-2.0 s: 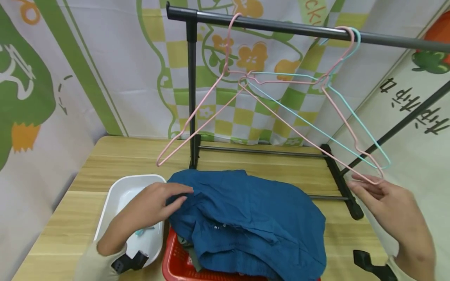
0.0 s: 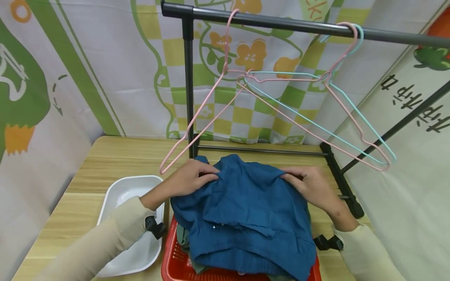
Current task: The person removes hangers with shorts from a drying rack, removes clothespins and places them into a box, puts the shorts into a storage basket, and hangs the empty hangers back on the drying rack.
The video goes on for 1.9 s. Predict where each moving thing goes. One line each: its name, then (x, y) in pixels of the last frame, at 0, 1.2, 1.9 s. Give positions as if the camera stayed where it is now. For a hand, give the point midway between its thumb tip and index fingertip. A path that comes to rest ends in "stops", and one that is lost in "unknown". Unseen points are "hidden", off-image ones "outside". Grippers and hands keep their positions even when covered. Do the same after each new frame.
dark blue shorts: (243, 212) (240, 230) (239, 234)
left hand: (223, 176) (220, 243) (225, 239)
right hand: (283, 174) (262, 235) (256, 232)

